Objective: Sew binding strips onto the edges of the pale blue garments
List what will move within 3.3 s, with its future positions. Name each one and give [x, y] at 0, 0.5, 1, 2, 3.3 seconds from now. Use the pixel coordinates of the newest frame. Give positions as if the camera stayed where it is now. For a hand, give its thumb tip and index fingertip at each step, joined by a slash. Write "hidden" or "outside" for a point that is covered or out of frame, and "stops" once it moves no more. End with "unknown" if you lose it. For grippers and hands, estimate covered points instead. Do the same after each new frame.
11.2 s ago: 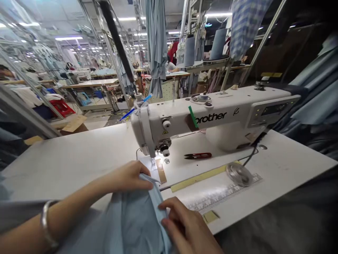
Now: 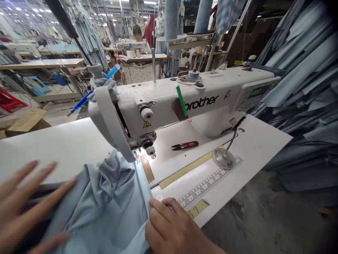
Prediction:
pale blue garment: [103, 205] [103, 196] [108, 187] [98, 185] [93, 177]
right hand: [154, 225]/[150, 229] [146, 207]/[143, 211] [144, 181]/[141, 186] [145, 208]/[146, 214] [142, 198]/[138, 196]

